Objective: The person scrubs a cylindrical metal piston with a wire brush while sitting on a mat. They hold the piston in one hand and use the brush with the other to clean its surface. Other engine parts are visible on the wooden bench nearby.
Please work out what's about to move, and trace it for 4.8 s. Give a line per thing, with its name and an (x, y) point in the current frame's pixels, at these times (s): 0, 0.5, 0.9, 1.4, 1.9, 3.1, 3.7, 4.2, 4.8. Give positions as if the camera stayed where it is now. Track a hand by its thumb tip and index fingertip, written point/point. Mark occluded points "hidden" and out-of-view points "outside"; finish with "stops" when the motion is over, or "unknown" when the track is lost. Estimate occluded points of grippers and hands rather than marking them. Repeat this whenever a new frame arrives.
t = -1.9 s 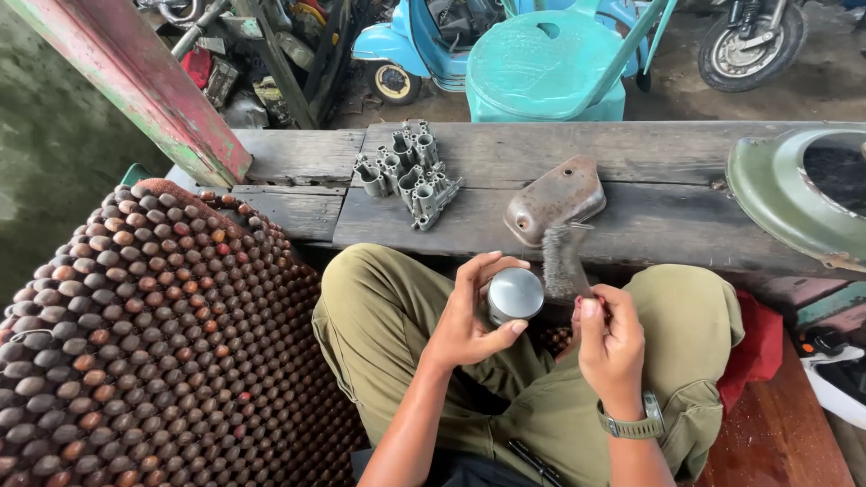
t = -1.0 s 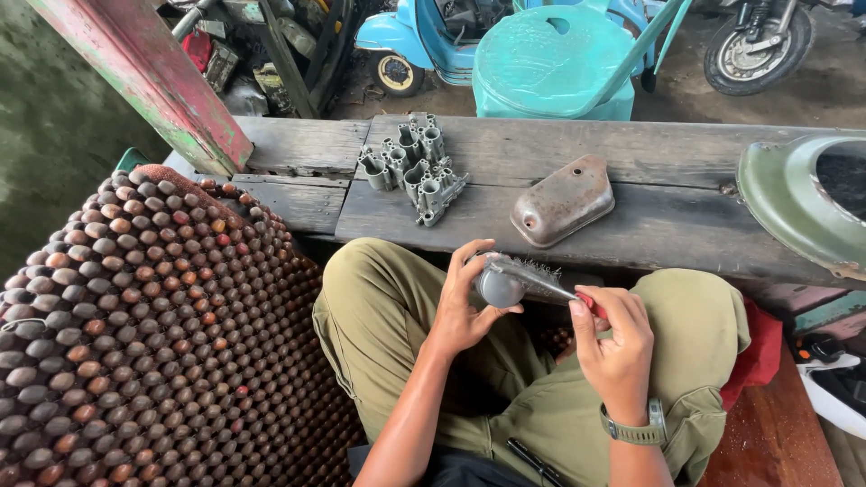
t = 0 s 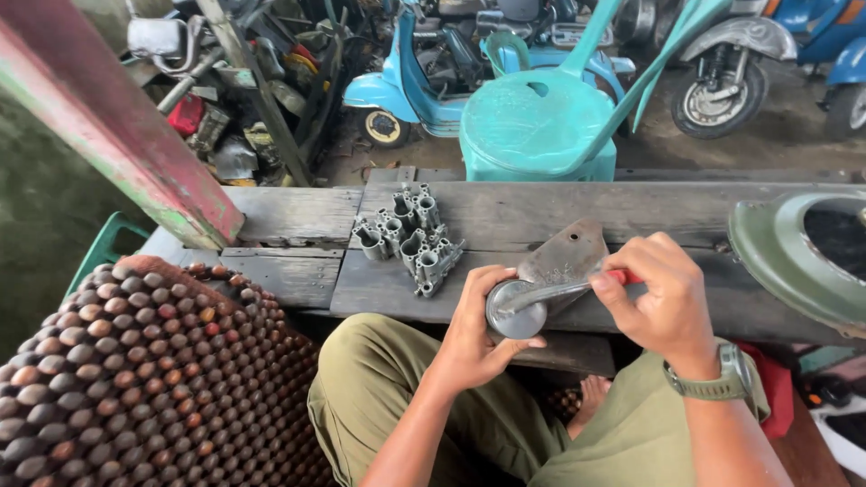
cylindrical metal piston: (516, 310) (523, 317) (525, 314) (527, 320) (531, 315) (510, 326) (505, 327) (506, 330) (506, 335)
wire brush with red handle: (560, 289) (578, 299) (558, 323) (567, 317) (562, 320) (535, 336) (545, 328) (531, 347) (556, 321)
left hand: (543, 340)/(512, 273) (539, 329)/(520, 279) (531, 336)/(526, 283) (542, 336)/(531, 288) (547, 340)/(532, 286) (527, 344)/(510, 297) (533, 348)/(506, 295) (530, 353)/(508, 299) (535, 349)/(506, 301)
right hand: (595, 275)/(612, 288) (603, 289)/(630, 291) (577, 321)/(610, 308) (590, 309)/(630, 303) (579, 314)/(616, 310) (546, 332)/(596, 323) (559, 328)/(605, 321) (547, 342)/(593, 337) (571, 313)/(614, 321)

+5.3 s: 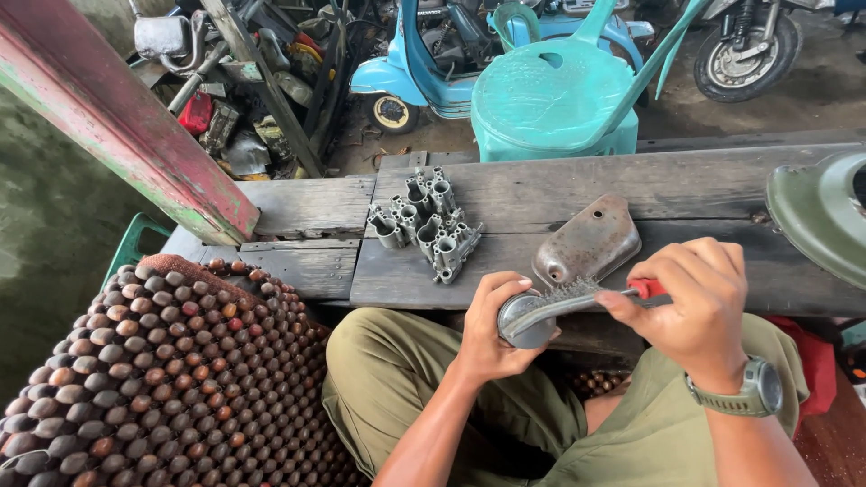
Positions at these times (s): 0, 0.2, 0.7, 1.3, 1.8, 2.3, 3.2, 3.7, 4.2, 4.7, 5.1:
cylindrical metal piston: (525, 319) (525, 317) (524, 322) (530, 320) (521, 328) (537, 335) (541, 328) stops
wire brush with red handle: (579, 300) (562, 322) (575, 311) (581, 324) (590, 320) (590, 356) (606, 335) (565, 360) (586, 331) stops
left hand: (556, 332)/(526, 283) (548, 338)/(528, 285) (555, 335)/(527, 286) (549, 328)/(539, 288) (542, 339)/(532, 297) (539, 372)/(548, 299) (564, 358)/(543, 293) (557, 344)/(534, 289) (558, 347)/(539, 290) (560, 354)/(545, 291) (557, 357)/(543, 291)
right hand: (599, 293)/(643, 300) (577, 319)/(623, 311) (592, 302)/(637, 304) (600, 315)/(630, 304) (610, 316)/(641, 303) (608, 355)/(641, 334) (624, 337)/(665, 326) (584, 357)/(630, 340) (608, 328)/(643, 318) stops

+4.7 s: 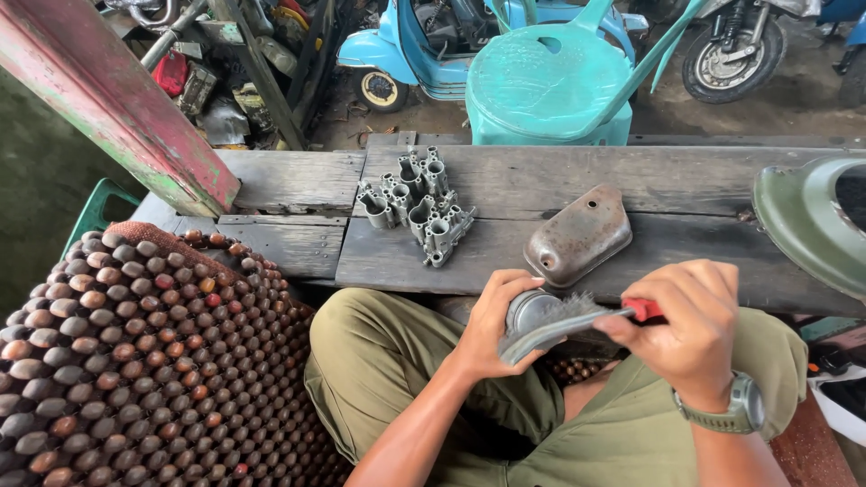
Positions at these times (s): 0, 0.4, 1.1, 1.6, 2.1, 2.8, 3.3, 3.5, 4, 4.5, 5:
wire brush with red handle: (578, 322) (577, 323) (587, 312) (570, 335) (563, 342) (574, 328) (569, 331) (587, 311) (568, 332) (563, 337) (581, 315)
right hand: (600, 323)/(634, 310) (600, 324)/(636, 316) (612, 312)/(645, 306) (590, 338)/(627, 319) (586, 343)/(622, 328) (597, 328)/(629, 317) (594, 332)/(626, 322) (613, 311)/(643, 305) (594, 334)/(627, 323) (589, 337)/(624, 329) (606, 315)/(638, 311)

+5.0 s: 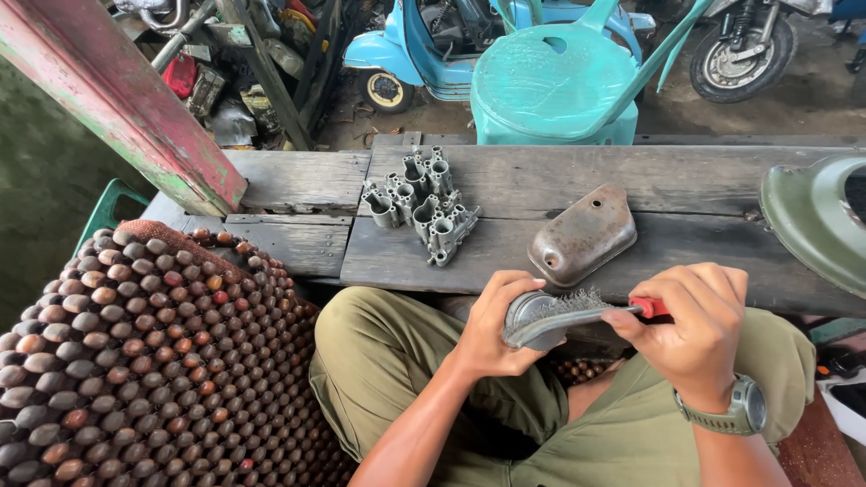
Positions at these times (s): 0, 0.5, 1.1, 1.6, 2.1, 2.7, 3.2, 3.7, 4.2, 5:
wire brush with red handle: (585, 314) (577, 326) (584, 320) (588, 320) (571, 338) (589, 321) (571, 343) (593, 328) (576, 343) (601, 326)
left hand: (558, 340)/(539, 282) (554, 347)/(543, 287) (555, 345)/(541, 285) (556, 345)/(545, 288) (549, 340)/(542, 286) (560, 347)/(542, 287) (564, 350)/(529, 284) (555, 351)/(535, 299) (549, 358)/(540, 300) (564, 356)/(536, 297)
right hand: (609, 314)/(641, 310) (602, 331)/(634, 321) (610, 321)/(639, 311) (613, 319)/(644, 312) (598, 339)/(630, 324) (615, 318)/(642, 311) (592, 340)/(629, 325) (620, 329)/(656, 327) (597, 343)/(631, 331) (627, 326)/(652, 317)

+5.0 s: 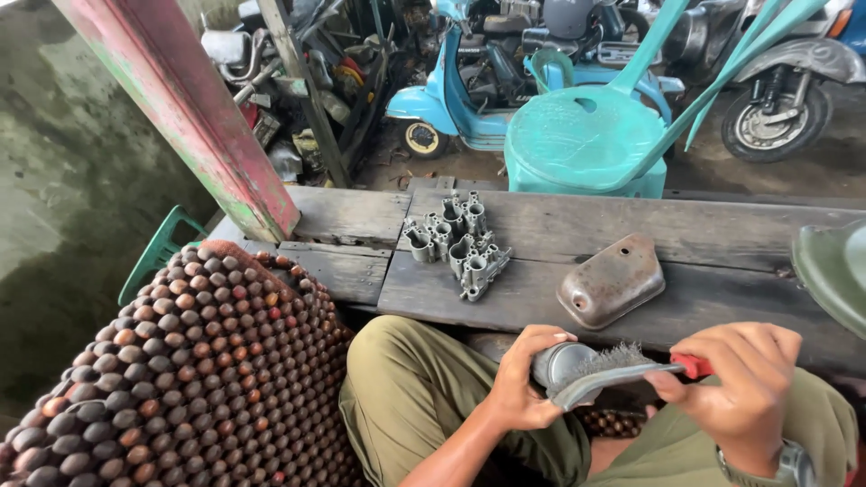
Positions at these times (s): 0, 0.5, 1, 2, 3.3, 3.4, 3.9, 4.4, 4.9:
cylindrical metal piston: (563, 367) (577, 370) (575, 369) (573, 363) (613, 273) (612, 261) (624, 263) (611, 278) (611, 286)
wire brush with red handle: (628, 371) (606, 386) (625, 366) (617, 375) (650, 261) (645, 251) (667, 234) (655, 259) (627, 273)
left hand: (590, 398)/(564, 338) (587, 405)/(575, 342) (588, 392)/(574, 339) (585, 395)/(575, 337) (631, 308)/(605, 249) (633, 295)/(606, 242) (646, 294)/(621, 228) (636, 303)/(614, 246) (633, 313)/(606, 256)
right hand: (653, 371)/(679, 365) (628, 389)/(655, 372) (649, 365)/(678, 365) (641, 376)/(669, 375) (675, 241)/(703, 241) (672, 228)/(702, 236) (692, 215)/(709, 235) (684, 246)/(681, 247) (667, 281)/(666, 270)

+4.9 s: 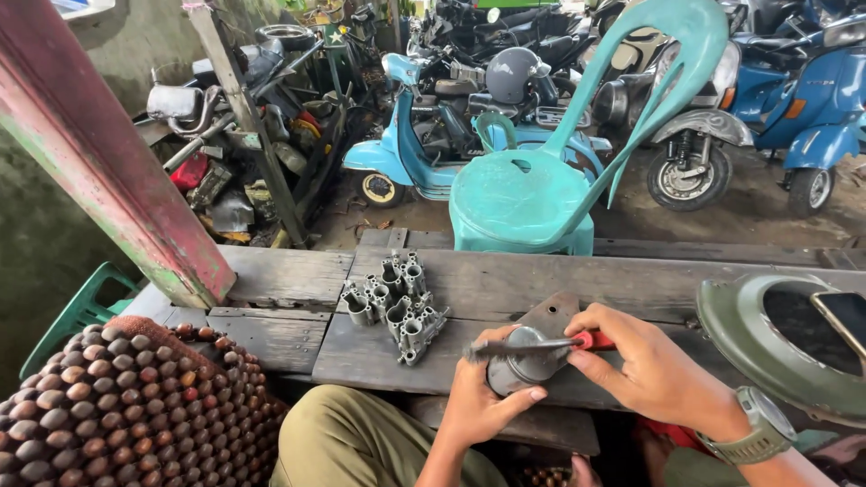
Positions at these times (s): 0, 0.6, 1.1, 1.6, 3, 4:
cylindrical metal piston: (522, 363) (537, 380) (538, 381) (529, 391) (529, 399) (522, 387)
wire brush with red handle: (537, 348) (568, 348) (570, 351) (587, 371) (585, 400) (569, 370)
left hand: (543, 391)/(518, 330) (569, 408)/(537, 343) (567, 413)/(538, 345) (557, 422)/(531, 355) (528, 421)/(538, 364) (549, 417)/(522, 348)
right hand: (573, 356)/(573, 343) (604, 361)/(597, 359) (616, 356)/(609, 355) (613, 365)/(640, 348) (604, 400)/(645, 368) (603, 373)/(606, 342)

